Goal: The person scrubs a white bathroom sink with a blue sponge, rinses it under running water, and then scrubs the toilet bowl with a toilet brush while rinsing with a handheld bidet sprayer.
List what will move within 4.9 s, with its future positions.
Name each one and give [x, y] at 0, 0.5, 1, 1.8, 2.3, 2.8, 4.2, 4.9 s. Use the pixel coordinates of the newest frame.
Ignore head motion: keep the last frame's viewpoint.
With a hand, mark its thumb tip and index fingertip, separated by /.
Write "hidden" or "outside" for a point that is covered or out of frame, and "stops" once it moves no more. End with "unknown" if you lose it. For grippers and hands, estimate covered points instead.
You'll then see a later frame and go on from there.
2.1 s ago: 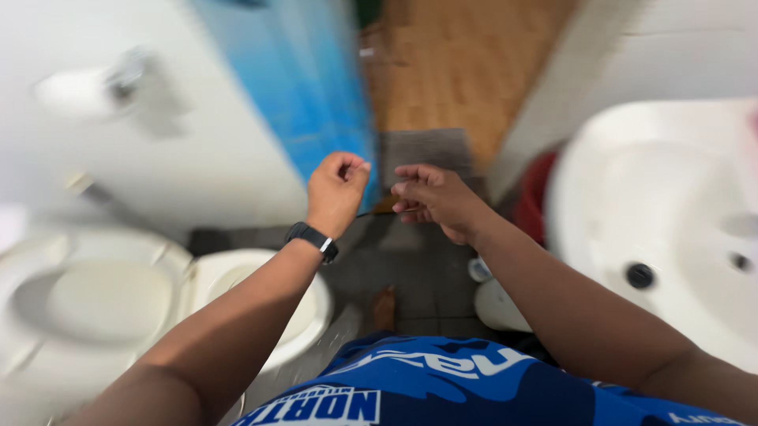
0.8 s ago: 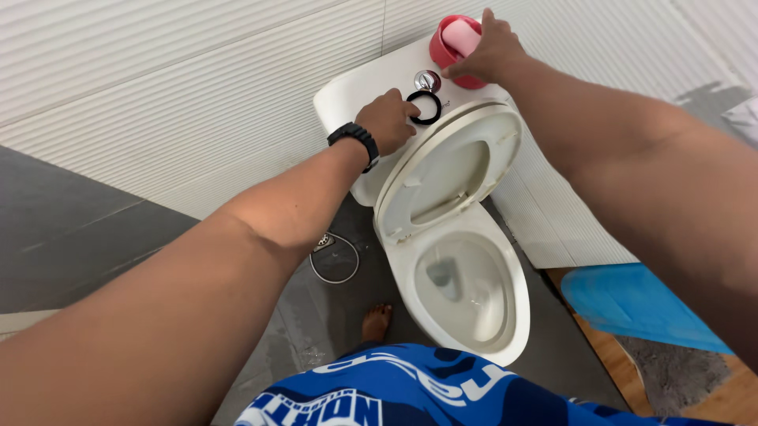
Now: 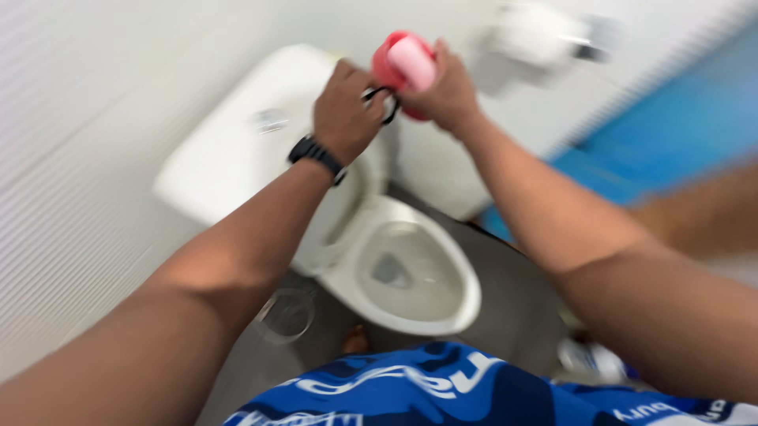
red soap dish with pink soap: [405, 70] outside outside outside outside stops
black hair tie: [381, 105] outside outside outside outside outside stops
left hand: [384, 97]/[379, 93] [745, 291]/[745, 283] outside outside outside outside outside outside
right hand: [396, 95]/[441, 38] outside outside outside outside outside outside outside

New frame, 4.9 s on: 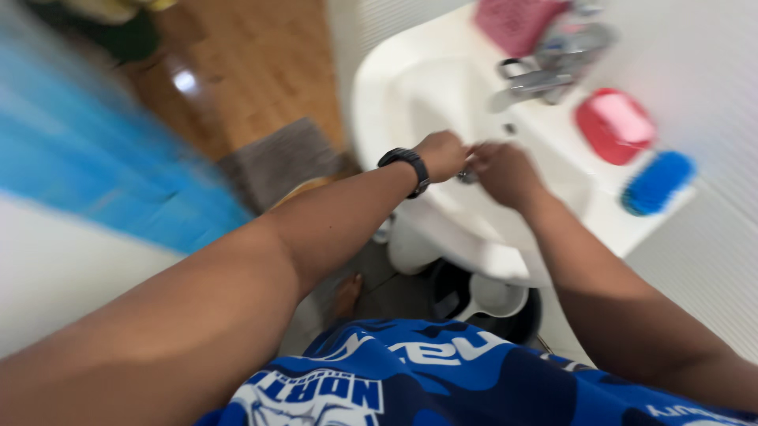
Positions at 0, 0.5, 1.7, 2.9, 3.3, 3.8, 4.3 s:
left hand: [460, 159]/[451, 165] [321, 199]/[317, 201] outside outside outside outside [134, 411]/[121, 414]
right hand: [473, 171]/[469, 164] [330, 212]/[318, 188] outside outside outside outside outside

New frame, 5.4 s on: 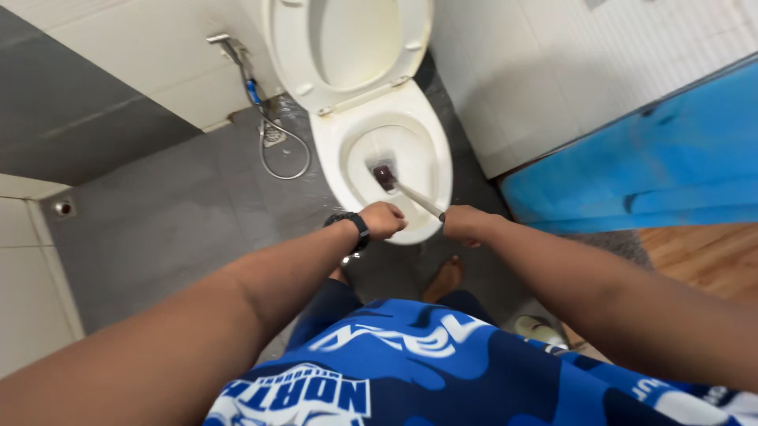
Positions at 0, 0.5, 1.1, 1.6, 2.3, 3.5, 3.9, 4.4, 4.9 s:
long toilet brush with cream handle tip: [419, 200] [420, 209] [381, 196] [370, 199] [359, 155] [363, 166] [355, 200] [373, 207] [314, 149]
left hand: [405, 225]/[401, 222] [415, 240]/[416, 212] [396, 229]/[407, 211] [371, 233]/[390, 210] [364, 178]/[370, 151] [348, 169]/[357, 160] [349, 186]/[352, 183] [351, 187]/[344, 188] [280, 129]/[273, 126]
right hand: [459, 229]/[458, 231] [446, 232]/[450, 241] [398, 235]/[399, 235] [388, 229]/[388, 233] [371, 151]/[373, 151] [367, 173]/[368, 177] [360, 234]/[364, 239] [370, 224]/[369, 228] [319, 147]/[313, 150]

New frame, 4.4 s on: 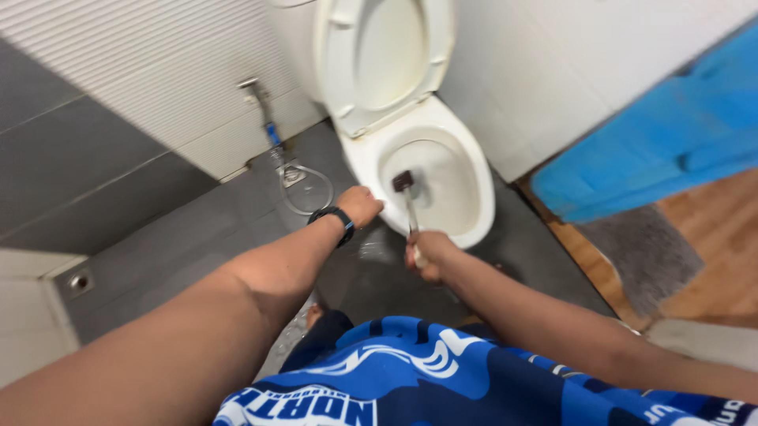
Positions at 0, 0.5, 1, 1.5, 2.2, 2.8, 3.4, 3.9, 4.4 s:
long toilet brush with cream handle tip: [412, 217] [348, 179] [307, 135] [323, 135] [350, 177] [374, 181] [377, 179] [350, 160] [336, 132]
chrome handheld bidet sprayer: [257, 95] [257, 95] [176, 72] [184, 81] [303, 148] [347, 171] [361, 145] [348, 127] [326, 90]
blue water valve: [272, 135] [272, 135] [272, 135] [272, 135] [272, 135] [272, 135] [272, 135] [272, 135] [158, 108]
left hand: [379, 203]/[370, 206] [294, 165]/[285, 163] [184, 95]/[168, 72] [193, 92]/[190, 84] [320, 181]/[315, 150] [366, 147]/[354, 152] [377, 125]/[368, 124] [218, 141]/[217, 145] [162, 108]/[156, 107]
right hand: [407, 234]/[407, 238] [344, 172]/[338, 176] [302, 134]/[297, 138] [320, 147]/[316, 153] [351, 188]/[345, 195] [373, 176]/[365, 178] [368, 170]/[358, 178] [360, 156]/[352, 159] [359, 125]/[346, 130]

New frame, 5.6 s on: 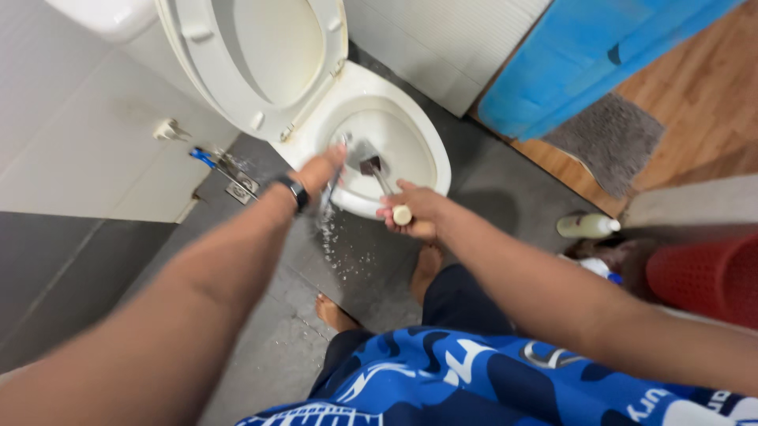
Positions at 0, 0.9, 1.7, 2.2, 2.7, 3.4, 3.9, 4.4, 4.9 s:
long toilet brush with cream handle tip: [385, 187] [315, 165] [304, 168] [301, 173] [376, 175] [354, 169] stops
chrome handheld bidet sprayer: [336, 166] [297, 114] [282, 129] [263, 137] [300, 139] [337, 109] [318, 100] [310, 82] [309, 84]
left hand: [344, 145]/[351, 156] [279, 78]/[311, 103] [252, 100]/[289, 122] [244, 106]/[277, 128] [309, 147]/[312, 144] [325, 125]/[328, 127] [310, 134]/[305, 133] [287, 96]/[301, 117] [306, 111]/[305, 115]
right hand: [386, 200]/[400, 183] [294, 181]/[298, 180] [286, 183]/[288, 182] [292, 180]/[298, 177] [401, 201]/[399, 190] [336, 90]/[331, 93] [310, 83]/[316, 82] [305, 55]/[307, 61] [295, 46]/[300, 74]

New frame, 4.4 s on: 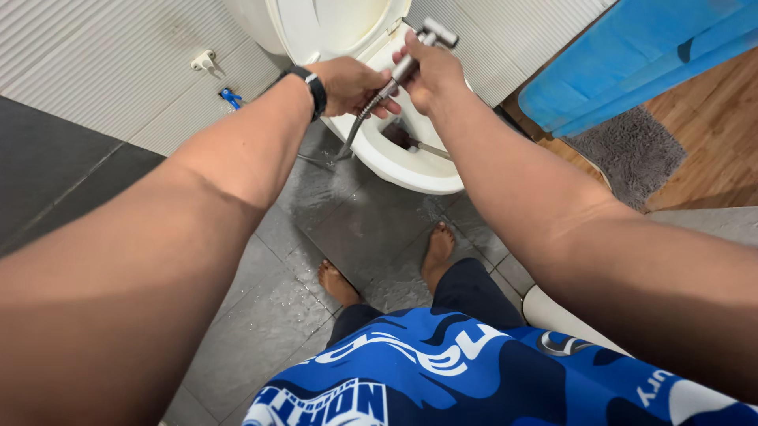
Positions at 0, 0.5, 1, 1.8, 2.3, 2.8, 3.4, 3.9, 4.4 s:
long toilet brush with cream handle tip: [432, 149] [432, 149] [432, 149] [432, 149] [432, 149] [432, 149] [432, 149] [432, 149] [542, 162]
chrome handheld bidet sprayer: [411, 60] [413, 62] [423, 69] [424, 80] [436, 78] [447, 80] [429, 73] [430, 141] [474, 144]
left hand: [389, 70]/[394, 94] [406, 88]/[403, 93] [416, 114]/[397, 119] [410, 132]/[396, 127] [423, 132]/[414, 128] [431, 139]/[396, 130] [418, 146]/[411, 143] [428, 175]/[429, 153] [489, 135]/[464, 159]
right hand: [412, 33]/[410, 40] [407, 23]/[404, 51] [418, 32]/[399, 31] [419, 54]/[420, 51] [433, 46]/[425, 43] [441, 87]/[416, 71] [390, 82]/[398, 103] [413, 153]/[412, 155] [570, 200]/[583, 188]

